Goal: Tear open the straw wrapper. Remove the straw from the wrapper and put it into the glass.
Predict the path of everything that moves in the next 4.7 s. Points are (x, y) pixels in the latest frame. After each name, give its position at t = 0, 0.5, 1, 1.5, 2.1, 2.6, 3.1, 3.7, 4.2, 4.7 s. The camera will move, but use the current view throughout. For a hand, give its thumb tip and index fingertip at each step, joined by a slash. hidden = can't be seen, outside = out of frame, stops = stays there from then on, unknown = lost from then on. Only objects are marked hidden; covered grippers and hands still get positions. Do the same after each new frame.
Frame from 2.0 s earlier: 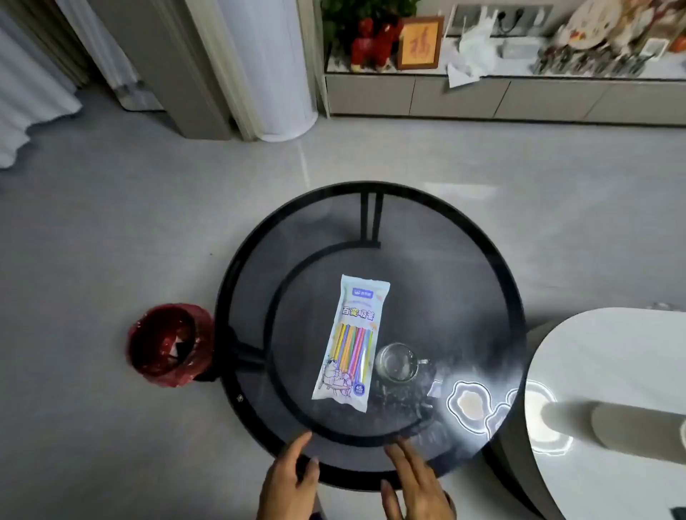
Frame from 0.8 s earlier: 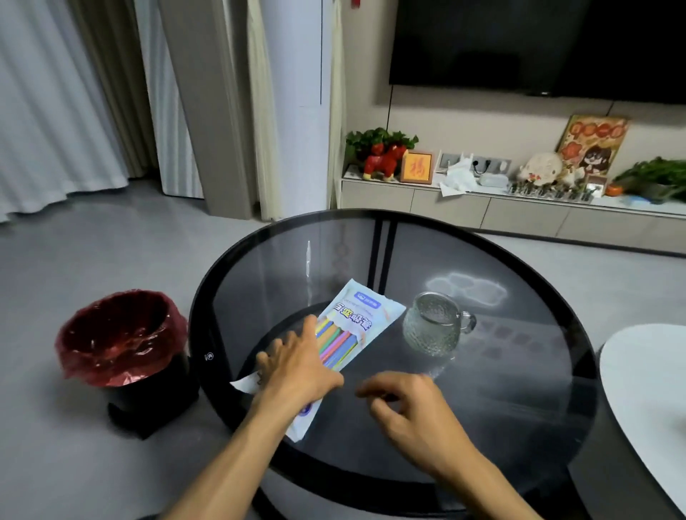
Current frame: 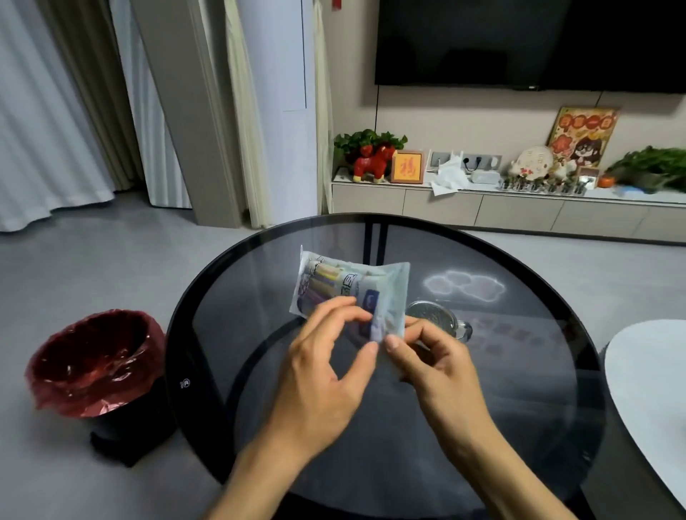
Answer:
light blue straw packet: (345, 292) (347, 294) (350, 306) (359, 321) (364, 332) (359, 241) (351, 209) (287, 303) (271, 315) (272, 316)
bunch of yellow, blue and purple straws: hidden hidden hidden hidden hidden hidden hidden hidden (350, 365) (375, 360)
left hand: (373, 344)/(372, 318) (371, 345)/(376, 336) (373, 366)/(371, 367) (353, 340)/(351, 348) (329, 350)/(336, 351) (324, 296)/(337, 311) (334, 283)/(339, 289) (325, 380)/(338, 340) (348, 381)/(348, 337) (355, 375)/(347, 334)
right hand: (388, 341)/(394, 359) (380, 338)/(372, 347) (381, 365)/(398, 377) (396, 352)/(400, 328) (408, 356)/(402, 346) (397, 287)/(382, 288) (381, 276)/(372, 268) (387, 330)/(382, 335) (387, 420)/(384, 410) (442, 365)/(457, 378)

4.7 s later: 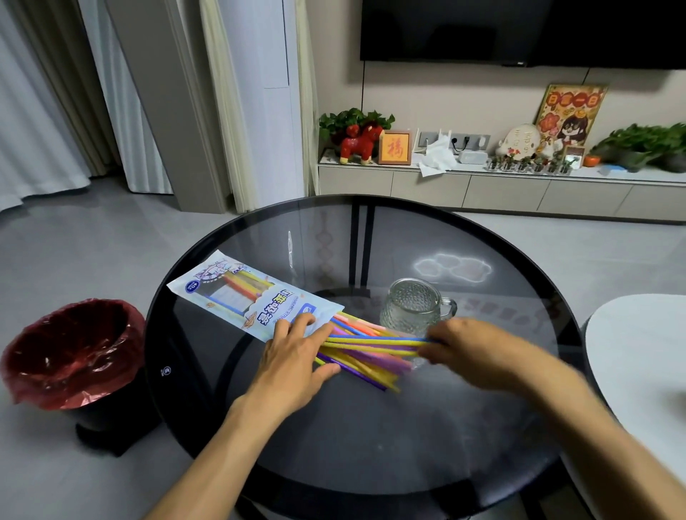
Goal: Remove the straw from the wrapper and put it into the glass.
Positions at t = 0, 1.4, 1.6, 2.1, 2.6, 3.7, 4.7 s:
light blue straw packet: (253, 301) (255, 296) (255, 296) (255, 296) (243, 317) (252, 308) (252, 308)
bunch of yellow, blue and purple straws: (359, 342) (520, 238) (489, 260) (477, 263) stops
bunch of purple and yellow straws: hidden hidden hidden hidden hidden (434, 262) (381, 315)
left hand: (341, 358)/(332, 318) (345, 330)/(354, 314) (352, 351)/(360, 326) (351, 358)/(342, 316) (353, 368)/(345, 326) (353, 341)/(332, 283) (388, 365)/(397, 379)
right hand: (426, 344)/(440, 357) (506, 232)/(501, 237) (472, 258)/(467, 266) (452, 311)/(464, 331) (378, 395)/(379, 378) (482, 314)/(480, 328) (374, 336)/(366, 328)

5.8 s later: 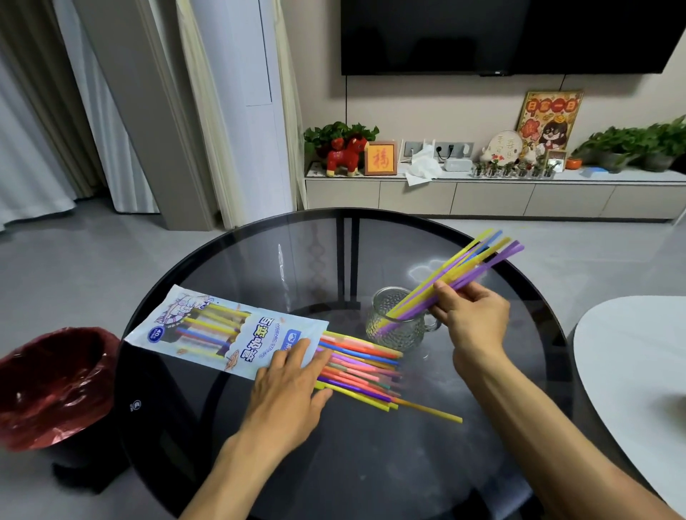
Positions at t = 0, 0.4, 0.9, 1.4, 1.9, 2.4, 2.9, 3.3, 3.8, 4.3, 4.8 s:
light blue straw packet: (225, 335) (225, 335) (214, 351) (212, 351) (219, 343) (219, 343) (219, 343) (219, 343) (219, 343) (219, 343) (206, 365)
bunch of pink, yellow and dark purple straws: hidden hidden hidden (382, 357) (353, 347) (317, 308) (368, 339) (400, 304) (461, 282) (449, 284) (449, 283)
left hand: (333, 380)/(328, 338) (331, 383)/(320, 333) (331, 386)/(323, 335) (344, 383)/(309, 330) (336, 365)/(332, 321) (344, 346)/(361, 355) (366, 404)/(382, 414) (365, 385)/(374, 371) (334, 384)/(326, 340) stops
right hand: (437, 282)/(436, 281) (415, 336)/(424, 352) (379, 399)/(372, 391) (459, 351)/(463, 366) (409, 350)/(390, 339) (371, 328)/(365, 286) (363, 357)/(356, 353) (387, 307)/(381, 301) (445, 276)/(441, 279) (424, 286)/(429, 311) (367, 408)/(367, 392)

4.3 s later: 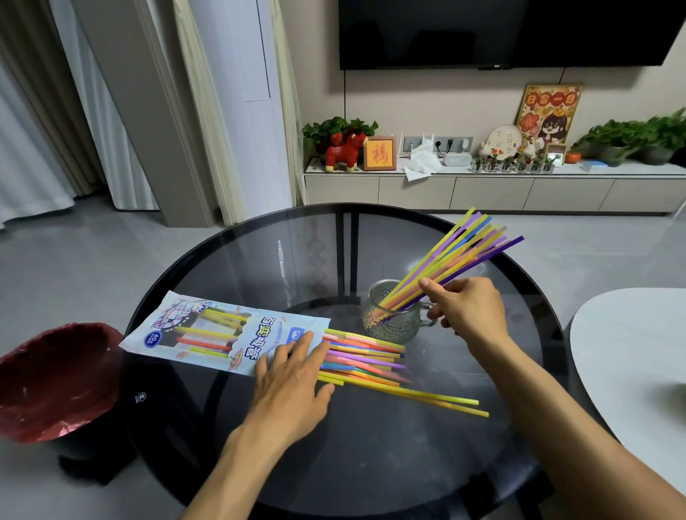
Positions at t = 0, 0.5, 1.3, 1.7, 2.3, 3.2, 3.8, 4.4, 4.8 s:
light blue straw packet: (223, 336) (209, 357) (214, 352) (213, 346) stops
bunch of yellow, green and pink straws: hidden hidden (427, 313) (385, 328) (305, 296) (379, 315) (463, 255) (440, 273) (439, 275)
left hand: (333, 377)/(326, 331) (334, 380)/(325, 334) (337, 375)/(325, 331) (345, 351)/(341, 303) (327, 320)/(342, 330) (369, 405)/(386, 409) (336, 360)/(351, 336) (326, 371)/(319, 331) (328, 374)/(319, 329)
right hand: (422, 278)/(427, 303) (367, 398)/(367, 382) (460, 321)/(457, 325) (415, 332)/(396, 327) (376, 298)/(384, 248) (367, 335)/(364, 333) (450, 249)/(442, 253) (420, 270)/(427, 293) (440, 413)/(439, 399)

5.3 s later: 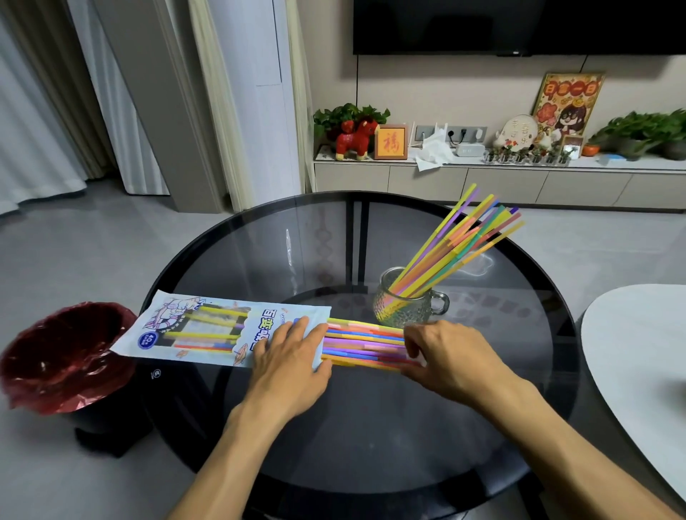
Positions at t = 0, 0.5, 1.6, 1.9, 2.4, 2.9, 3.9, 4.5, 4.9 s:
bunch of red, blue, purple and orange straws: hidden (355, 341) (415, 268) (336, 344) (324, 258) (359, 283) (378, 302) (476, 249) (458, 264)
left hand: (331, 351)/(324, 313) (337, 353)/(323, 313) (333, 333)/(330, 318) (344, 354)/(358, 330) (347, 279)/(361, 288) (364, 333)/(376, 337) (368, 392)/(390, 395) (333, 347)/(341, 328) (333, 363)/(324, 317)
right hand: (393, 365)/(407, 346) (388, 354)/(383, 353) (477, 294)/(471, 299) (393, 328)/(381, 329) (402, 276)/(405, 248) (369, 315)/(362, 279) (360, 329)/(352, 330) (454, 248)/(447, 252) (427, 288)/(443, 311)

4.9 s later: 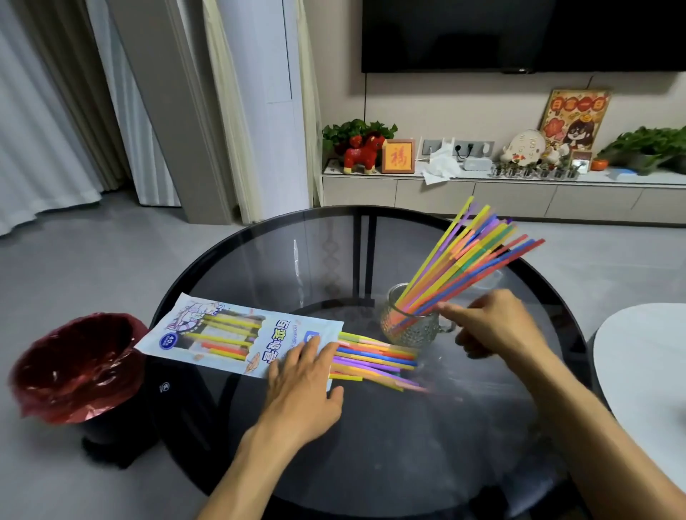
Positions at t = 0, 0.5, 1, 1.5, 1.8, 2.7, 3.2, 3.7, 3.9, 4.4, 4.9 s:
light blue straw packet: (239, 339) (242, 340) (241, 341) (253, 335) stops
bunch of lilac, yellow and pale pink straws: hidden (356, 356) (388, 350) (401, 309) (341, 348) (383, 318) (391, 314) (520, 250) (475, 266) (464, 281) (464, 281)
left hand: (341, 379)/(332, 332) (346, 380)/(335, 328) (343, 372)/(328, 324) (349, 354)/(340, 340) (345, 357)/(361, 331) (380, 358)/(390, 367) (389, 374)/(393, 396) (351, 357)/(349, 333) (352, 372)/(343, 337) stops
right hand: (436, 306)/(452, 329) (391, 385)/(385, 378) (434, 351)/(437, 351) (464, 333)/(447, 326) (402, 337)/(383, 319) (381, 326)/(367, 317) (372, 345)/(367, 343) (491, 243)/(487, 244) (455, 263)/(452, 264) (409, 346)/(429, 360) (386, 383)/(386, 370)

